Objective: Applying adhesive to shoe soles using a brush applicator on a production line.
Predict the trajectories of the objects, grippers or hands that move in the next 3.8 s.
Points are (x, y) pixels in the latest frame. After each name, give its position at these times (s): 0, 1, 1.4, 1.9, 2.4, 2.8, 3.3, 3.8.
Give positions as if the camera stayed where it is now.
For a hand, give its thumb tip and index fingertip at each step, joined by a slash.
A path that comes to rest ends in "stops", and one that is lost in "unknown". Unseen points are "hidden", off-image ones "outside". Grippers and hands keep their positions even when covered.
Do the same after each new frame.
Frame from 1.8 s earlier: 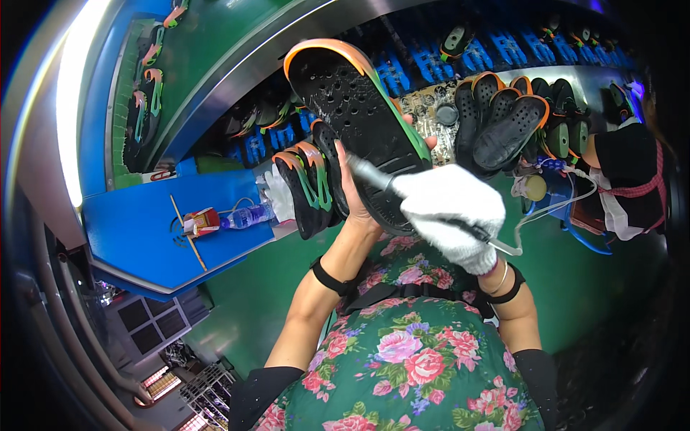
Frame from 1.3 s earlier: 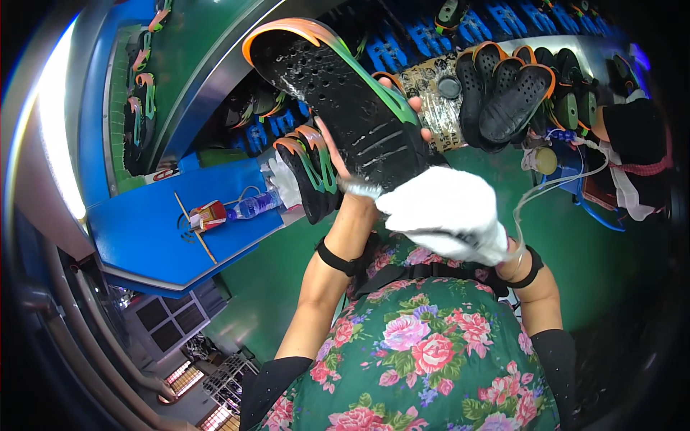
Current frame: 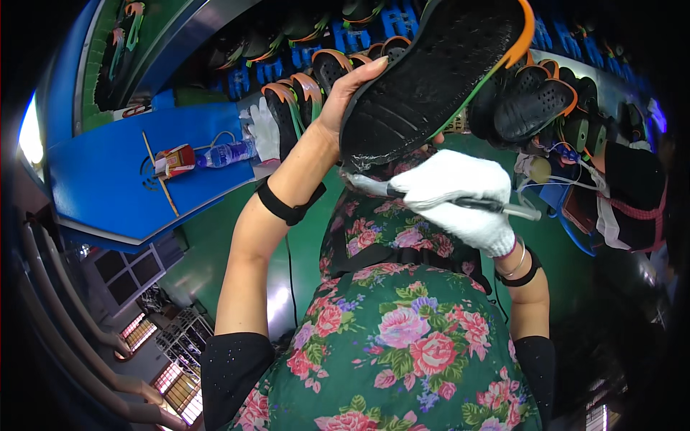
adhesive brush with feed tube: (431, 198) (431, 207) (422, 180) (452, 120) (445, 136) (484, 144) (466, 136) (495, 147)
black sole with orange-green trim: (431, 81) (436, 80) (393, 57) (145, 23) (134, 22) stops
black sole with orange-green trim: hidden hidden hidden hidden outside outside (394, 167) (433, 131)
left hand: (368, 53)/(433, 77) (375, 59)/(434, 71) (341, 53)/(410, 51) (116, 70)/(159, 3) outside (154, 40)/(148, 40) (340, 80)/(382, 86) (352, 95)/(445, 110)
right hand: (416, 204)/(415, 198) (420, 214)/(404, 207) (418, 186)/(408, 170) (460, 119)/(453, 100) (450, 135)/(441, 119) (497, 146)/(488, 122) (458, 144)/(451, 116) (477, 139)/(477, 114)

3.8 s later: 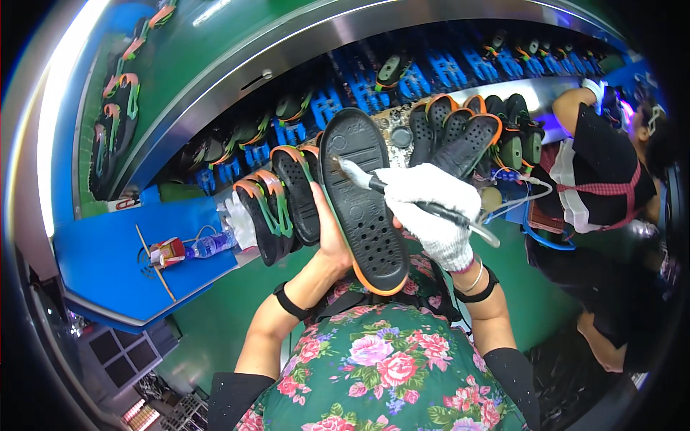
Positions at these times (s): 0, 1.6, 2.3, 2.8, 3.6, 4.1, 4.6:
adhesive brush with feed tube: (410, 199) (359, 231) (369, 235) (364, 246) (373, 242) (361, 250) (373, 243)
black sole with orange-green trim: (363, 201) (331, 184) (315, 175) (303, 161) (289, 150) (295, 144) (315, 155)
left hand: (303, 185)/(375, 180) (284, 182)/(356, 168) (261, 174)/(346, 164) (237, 170)/(332, 156) (225, 167)/(312, 143) (232, 164)/(317, 140) (239, 159)/(332, 146)
right hand: (395, 198)/(389, 179) (355, 247)/(338, 233) (355, 255)/(344, 240) (357, 256)/(345, 241) (366, 252)/(360, 244) (352, 259)/(337, 250) (365, 252)/(367, 246)

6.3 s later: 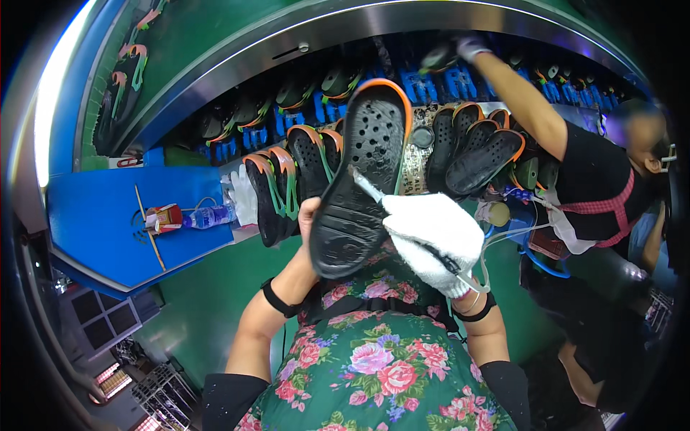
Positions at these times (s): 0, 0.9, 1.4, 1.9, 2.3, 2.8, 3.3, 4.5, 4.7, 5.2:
adhesive brush with feed tube: (410, 226) (401, 221) (419, 201) (387, 240) (391, 249) (381, 264) (378, 271) (404, 180) (417, 188) (426, 178)
black sole with orange-green trim: (361, 181) (379, 172) (354, 157) (346, 137) (329, 141) (346, 143) (381, 150) (142, 77) (142, 70) (142, 70)
left hand: (306, 194)/(358, 179) (344, 187)/(391, 182) (326, 162)/(379, 156) (314, 143)/(397, 133) (298, 142)/(375, 127) (288, 143)/(373, 130) (319, 136)/(374, 141) (116, 122)/(156, 70) (150, 89)/(181, 60) outside/(239, 3)
right hand: (399, 234)/(391, 221) (398, 215)/(389, 204) (401, 212)/(396, 199) (378, 253)/(369, 233) (376, 256)/(374, 244) (373, 268)/(360, 260) (376, 280)/(363, 275) (412, 182)/(408, 166) (422, 188)/(418, 174) (434, 180)/(432, 170)

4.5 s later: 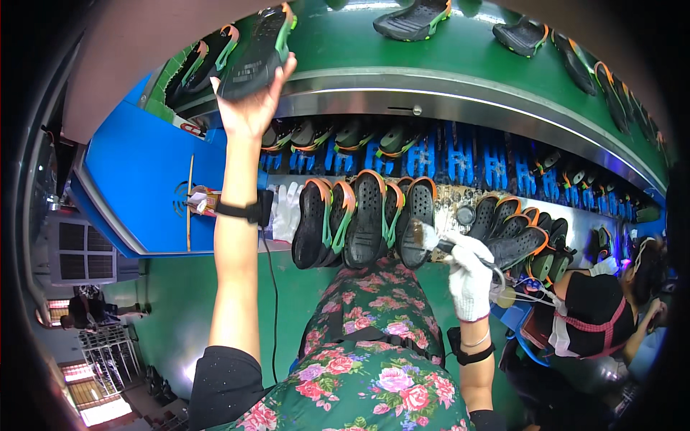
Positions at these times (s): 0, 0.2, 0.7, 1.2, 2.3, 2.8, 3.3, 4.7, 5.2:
adhesive brush with feed tube: (453, 249) (456, 258) (465, 252) (478, 266) (439, 277) (464, 266) (435, 289) (425, 296) (432, 296)
black sole with orange-green trim: (412, 20) (412, 20) (392, 28) (363, 257) (425, 266) (430, 262) (429, 248) (437, 223) (434, 225)
left hand: (213, 83)/(273, 58) (254, 72)/(291, 61) (388, 44)/(371, 40) (357, 188)/(361, 193) (384, 235)/(431, 239) (384, 225)/(432, 226) (378, 227)/(426, 228) (358, 199)/(438, 228) (348, 193)/(431, 210)
right hand: (459, 252)/(459, 239) (461, 259)/(460, 247) (471, 255)/(472, 246) (484, 270)/(488, 254) (430, 266)/(428, 257) (451, 268)/(453, 259) (429, 290)/(427, 276) (416, 297)/(416, 283) (418, 304)/(418, 294)

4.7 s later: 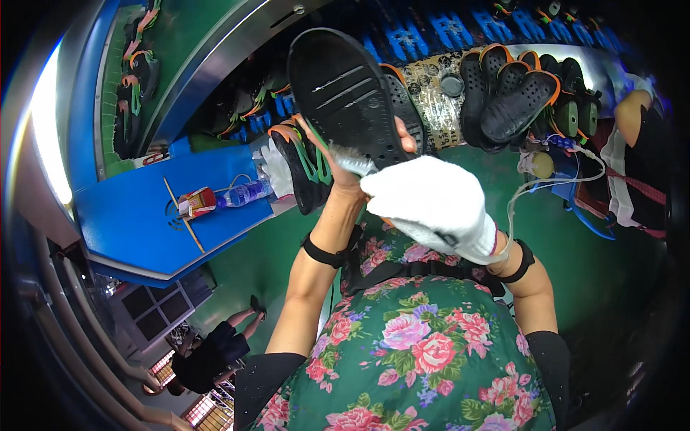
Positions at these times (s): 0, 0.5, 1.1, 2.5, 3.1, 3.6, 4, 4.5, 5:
adhesive brush with feed tube: (404, 205) (414, 201) (416, 208) (431, 202) (412, 226) (443, 168) (450, 184) (446, 154) (450, 152)
black sole with orange-green trim: (347, 113) (337, 118) (322, 107) (334, 103) (389, 120) (385, 141) (393, 150) (390, 129) (390, 138)
left hand: (288, 131)/(392, 113) (270, 133)/(369, 98) (260, 127)/(354, 90) (258, 122)/(362, 93) (319, 87)/(406, 99) (362, 124)/(399, 125) (351, 150)/(387, 140) (344, 135)/(404, 115) (355, 145)/(408, 131)
right hand: (397, 209)/(380, 194) (405, 217)/(389, 207) (408, 218)/(402, 212) (417, 210)/(411, 199) (408, 239)/(391, 235) (434, 175)/(427, 164) (428, 185)/(421, 177) (426, 160)/(415, 144) (430, 164)/(418, 142)

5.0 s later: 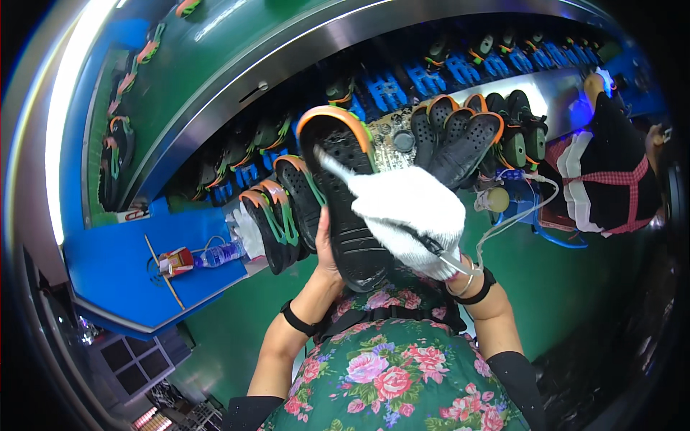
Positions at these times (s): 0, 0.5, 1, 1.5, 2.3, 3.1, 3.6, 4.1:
adhesive brush with feed tube: (388, 210) (381, 227) (388, 222) (372, 255) (372, 254) (384, 182) (398, 172) (423, 185)
black sole with orange-green trim: (345, 199) (336, 166) (321, 157) (310, 152) (341, 160) (344, 183) (146, 142) hidden
black sole with orange-green trim: hidden hidden hidden hidden hidden hidden outside (226, 30)
left hand: (315, 208)/(361, 191) (300, 185)/(365, 159) (297, 165)/(356, 136) (278, 160)/(337, 128) (285, 163)/(354, 152) (313, 186)/(354, 177) (119, 184)/(149, 124) (250, 15)/(222, 9)
right hand: (373, 222)/(358, 205) (365, 227)/(354, 218) (375, 240)/(361, 217) (363, 263)/(349, 255) (366, 268)/(357, 263) (371, 188)/(363, 181) (395, 180)/(390, 164) (414, 185)/(409, 168)

